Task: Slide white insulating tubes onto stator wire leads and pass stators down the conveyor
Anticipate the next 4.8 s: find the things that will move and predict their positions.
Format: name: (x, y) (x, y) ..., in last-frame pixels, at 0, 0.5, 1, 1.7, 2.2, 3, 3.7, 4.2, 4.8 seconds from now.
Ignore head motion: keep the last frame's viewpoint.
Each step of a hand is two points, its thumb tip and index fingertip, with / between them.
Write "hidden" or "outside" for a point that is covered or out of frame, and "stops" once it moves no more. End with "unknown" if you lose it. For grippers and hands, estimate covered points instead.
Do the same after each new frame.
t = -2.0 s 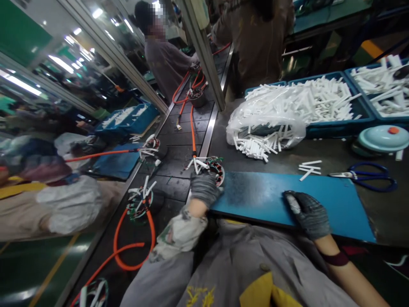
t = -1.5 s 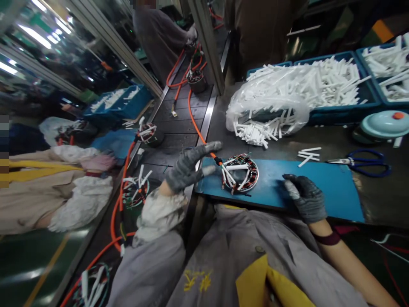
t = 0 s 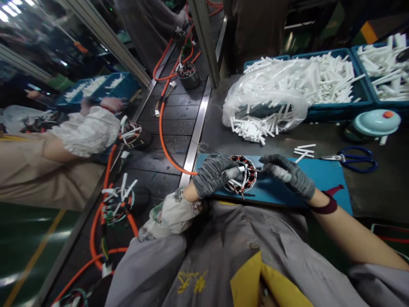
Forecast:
stator with orange cable: (241, 175) (239, 177) (237, 176) (241, 175) (240, 177) (237, 167) (234, 168) (232, 171) (232, 171)
white insulating tube: hidden hidden hidden hidden hidden hidden hidden (272, 163) (257, 175)
left hand: (239, 169)/(241, 167) (236, 170)/(239, 167) (231, 171)/(230, 174) (243, 172)/(236, 171) (245, 175)/(240, 159) (228, 184)/(229, 169) (233, 185)/(236, 173) (234, 189)/(239, 177) (231, 190)/(239, 179)
right hand: (267, 169)/(259, 165) (245, 167)/(238, 166) (237, 172)/(245, 172) (253, 169)/(252, 164) (257, 168)/(256, 162) (255, 172)/(251, 160) (262, 154)/(259, 149) (275, 165)/(277, 161) (268, 182)/(262, 177)

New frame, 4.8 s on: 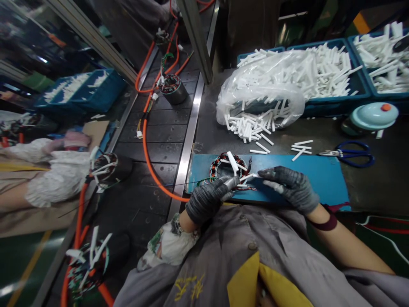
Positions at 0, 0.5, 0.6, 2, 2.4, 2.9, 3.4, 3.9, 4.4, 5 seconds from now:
stator with orange cable: (228, 172) (228, 172) (228, 173) (228, 172) (228, 173) (229, 173) (229, 173) (237, 181) (228, 178) (138, 180)
white insulating tube: (254, 176) (255, 175) (248, 174) (256, 170) (256, 169) (256, 169) (257, 168) (269, 185) (256, 170) (147, 164)
white insulating tube: hidden hidden hidden (254, 182) (252, 184) (249, 188) (254, 185) (259, 198) (253, 187) hidden
left hand: (228, 192)/(236, 180) (231, 190)/(238, 175) (230, 190)/(238, 174) (232, 190)/(240, 181) (237, 191)/(243, 180) (236, 189)/(242, 180) (240, 195)/(241, 180) (240, 198)/(247, 190) (240, 192)/(241, 180) (151, 179)/(146, 179)
right hand: (266, 183)/(259, 177) (253, 178)/(252, 177) (254, 170)/(261, 187) (254, 184)/(245, 178) unknown

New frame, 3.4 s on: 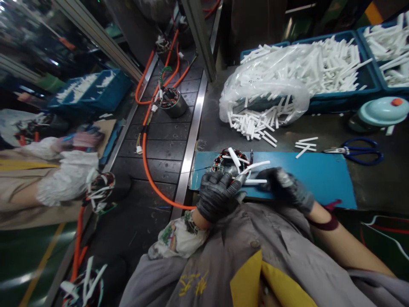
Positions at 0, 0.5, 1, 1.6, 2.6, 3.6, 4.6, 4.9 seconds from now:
stator with orange cable: (231, 169) (240, 178) (230, 174) (142, 175) (110, 215) stops
stator with orange cable: (173, 102) (173, 102) (173, 102) (173, 102) (167, 133) (241, 171) (238, 175) (239, 176)
white insulating tube: (259, 165) (271, 182) (258, 167) (152, 160) (120, 194) stops
white insulating tube: (256, 182) (261, 195) (255, 183) hidden hidden hidden hidden hidden
left hand: (242, 191)/(243, 176) (242, 195)/(249, 187) (242, 188)/(243, 177) (156, 175)/(151, 175) (186, 135)/(177, 132) (224, 163)/(228, 152) (240, 175)/(240, 173) unknown
right hand: (276, 172)/(260, 176) (294, 178)/(291, 174) (294, 178)/(292, 173) (292, 180)/(290, 174) (292, 179)/(290, 173) (260, 191)/(249, 183) (246, 175)/(243, 172) (242, 176)/(250, 175)

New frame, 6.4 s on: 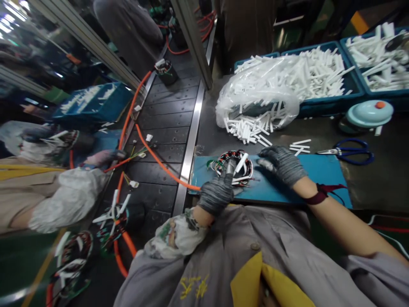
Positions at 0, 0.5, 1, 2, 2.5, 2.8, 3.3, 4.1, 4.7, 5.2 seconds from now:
white insulating tube: hidden (266, 152) (271, 168) (250, 169) (259, 162) (258, 162) (257, 164) (256, 163) (257, 163) (265, 175)
white insulating tube: hidden hidden hidden hidden hidden (277, 149) (272, 179) (250, 182) (248, 183) (259, 192)
left hand: (240, 186)/(230, 164) (230, 189)/(232, 177) (233, 192)/(238, 181) (235, 190)/(237, 178) (235, 187)/(246, 178) (236, 186)/(246, 177) (237, 185)/(244, 178) (239, 185)/(245, 178) (237, 188)/(242, 177) (243, 188)/(246, 185)
right hand: (257, 162)/(258, 156) (271, 157)/(271, 154) (278, 166)/(274, 164) (258, 167)/(255, 166) (263, 152)/(261, 147) (276, 156)/(280, 151) (268, 181)/(267, 177) (254, 180)/(252, 195) (251, 177)/(245, 185) (281, 176)/(277, 175)

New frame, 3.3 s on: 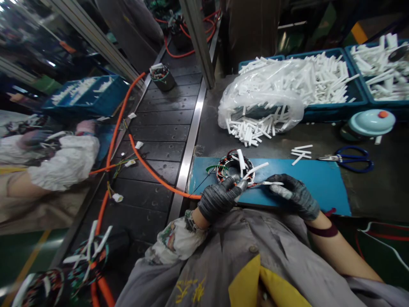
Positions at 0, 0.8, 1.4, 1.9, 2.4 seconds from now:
stator with orange cable: (235, 171) (234, 171) (234, 171) (238, 177) (243, 180)
white insulating tube: (258, 168) (258, 167) (258, 167) (266, 179) (273, 191)
white insulating tube: (273, 183) (251, 186) (249, 187) (259, 196) (263, 203)
left hand: (237, 189)/(245, 182) (239, 189)/(245, 182) (237, 191)/(242, 180) (243, 192)/(245, 188) (247, 197)/(250, 193)
right hand: (269, 186)/(267, 181) (256, 184)/(252, 199) (253, 182)/(246, 188) (281, 181)/(277, 179) (281, 182)/(275, 180)

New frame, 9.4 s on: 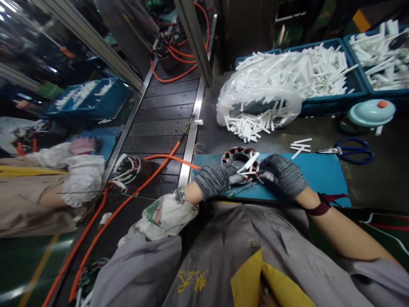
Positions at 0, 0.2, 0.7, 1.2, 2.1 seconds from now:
left hand: (239, 179)/(238, 168) (239, 179)/(237, 159) (243, 174)/(240, 158) (261, 188)/(263, 185) (253, 181)/(259, 169)
right hand: (259, 169)/(260, 165) (272, 165)/(267, 157) (261, 169)/(255, 170) (262, 138)/(262, 134) (288, 160)/(284, 156)

